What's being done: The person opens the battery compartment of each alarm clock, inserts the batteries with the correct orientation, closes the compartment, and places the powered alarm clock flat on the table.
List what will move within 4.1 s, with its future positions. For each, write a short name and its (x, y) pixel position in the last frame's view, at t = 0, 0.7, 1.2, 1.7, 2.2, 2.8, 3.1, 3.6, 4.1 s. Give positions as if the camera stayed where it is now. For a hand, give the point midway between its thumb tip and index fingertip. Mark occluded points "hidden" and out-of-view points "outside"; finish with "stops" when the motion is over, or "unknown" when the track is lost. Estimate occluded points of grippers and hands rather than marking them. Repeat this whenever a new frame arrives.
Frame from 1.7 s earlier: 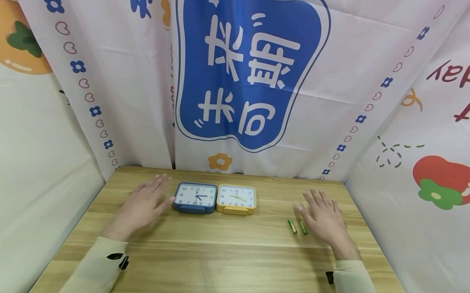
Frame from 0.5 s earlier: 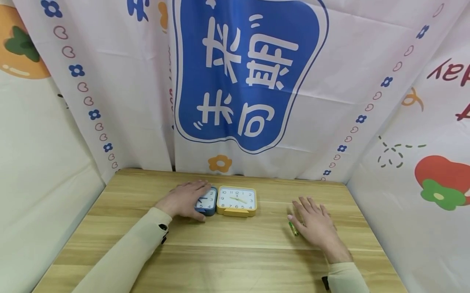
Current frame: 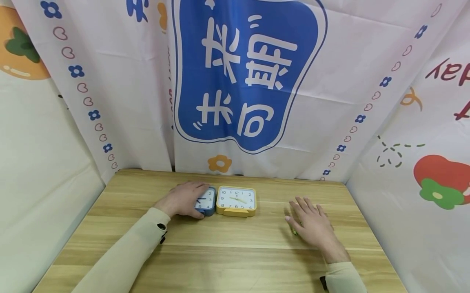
blue alarm clock: (199, 201) (197, 204) (196, 208) (199, 217) (196, 217) (195, 217) (195, 214) (201, 210) (210, 211)
left hand: (201, 200) (198, 203) (198, 207) (200, 216) (193, 218) (187, 216) (186, 213) (190, 210) (198, 211)

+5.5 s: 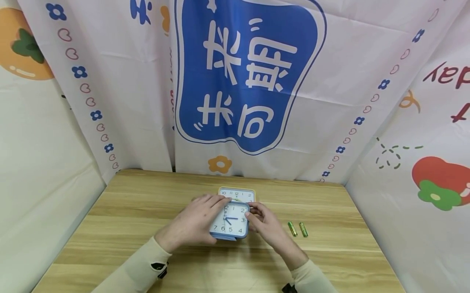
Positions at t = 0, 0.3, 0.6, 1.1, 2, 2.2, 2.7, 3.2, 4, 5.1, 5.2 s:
blue alarm clock: (228, 221) (229, 220) (229, 219) (233, 218) (233, 217) (233, 215) (229, 206) (225, 204) (226, 207) stops
left hand: (217, 219) (217, 218) (218, 218) (226, 217) (226, 215) (226, 213) (221, 207) (214, 205) (217, 209) stops
right hand: (239, 208) (240, 208) (241, 207) (240, 204) (238, 201) (238, 201) (242, 199) (241, 200) (233, 203) (229, 206) (230, 207)

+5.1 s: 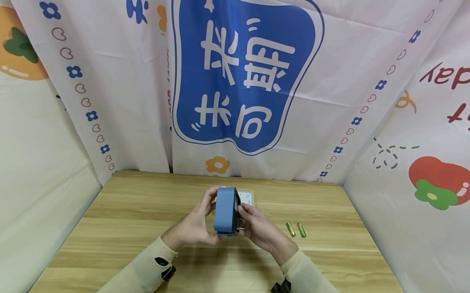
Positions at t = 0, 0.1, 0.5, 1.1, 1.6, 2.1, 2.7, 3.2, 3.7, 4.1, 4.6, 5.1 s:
blue alarm clock: (227, 212) (227, 211) (228, 208) (230, 204) (231, 205) (232, 208) (230, 212) (230, 217) (231, 223) (232, 229) (232, 235) (232, 238)
black battery cover: hidden hidden hidden (234, 214) (235, 214) (233, 216) (232, 219) (232, 224) (233, 230) (234, 234) (235, 241) (234, 243)
left hand: (218, 212) (218, 212) (217, 207) (210, 194) (207, 190) (209, 197) (206, 201) (206, 205) (208, 211) (210, 215) (210, 221) (215, 232)
right hand: (227, 207) (228, 208) (231, 205) (239, 199) (244, 197) (245, 198) (244, 202) (239, 208) (233, 224) (232, 228) (233, 234) (233, 236)

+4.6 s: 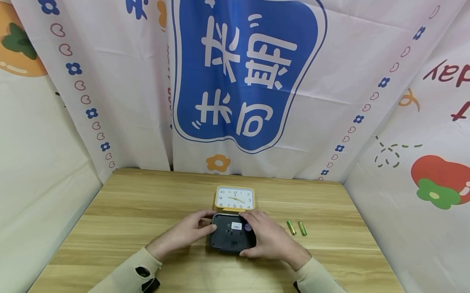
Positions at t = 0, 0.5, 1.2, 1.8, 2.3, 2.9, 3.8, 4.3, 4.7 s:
left hand: (211, 219) (215, 230) (215, 235) stops
right hand: (233, 232) (233, 234) (233, 236) (231, 230) (230, 235) (230, 238) (232, 243) (233, 240) (231, 236)

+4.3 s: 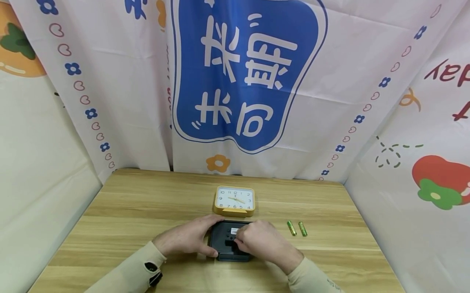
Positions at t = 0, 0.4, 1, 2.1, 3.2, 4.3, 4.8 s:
black battery cover: (232, 242) (232, 239) (240, 232) (258, 214) (264, 214) stops
right hand: (233, 241) (231, 237) (238, 229) (257, 215) (264, 214) stops

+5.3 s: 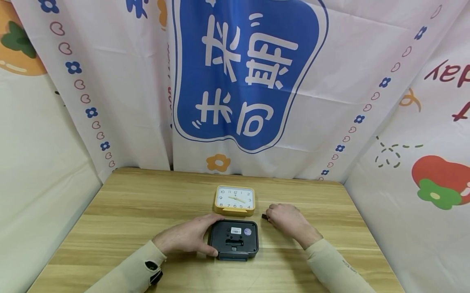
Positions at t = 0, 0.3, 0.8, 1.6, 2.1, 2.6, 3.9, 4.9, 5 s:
green and gold battery: hidden hidden hidden (293, 228) (292, 226) (290, 225) (276, 222) (267, 224) (265, 224)
right hand: (264, 218) (265, 219) (268, 217) (283, 219) (285, 224) (284, 226) (269, 223) (262, 225) (260, 225)

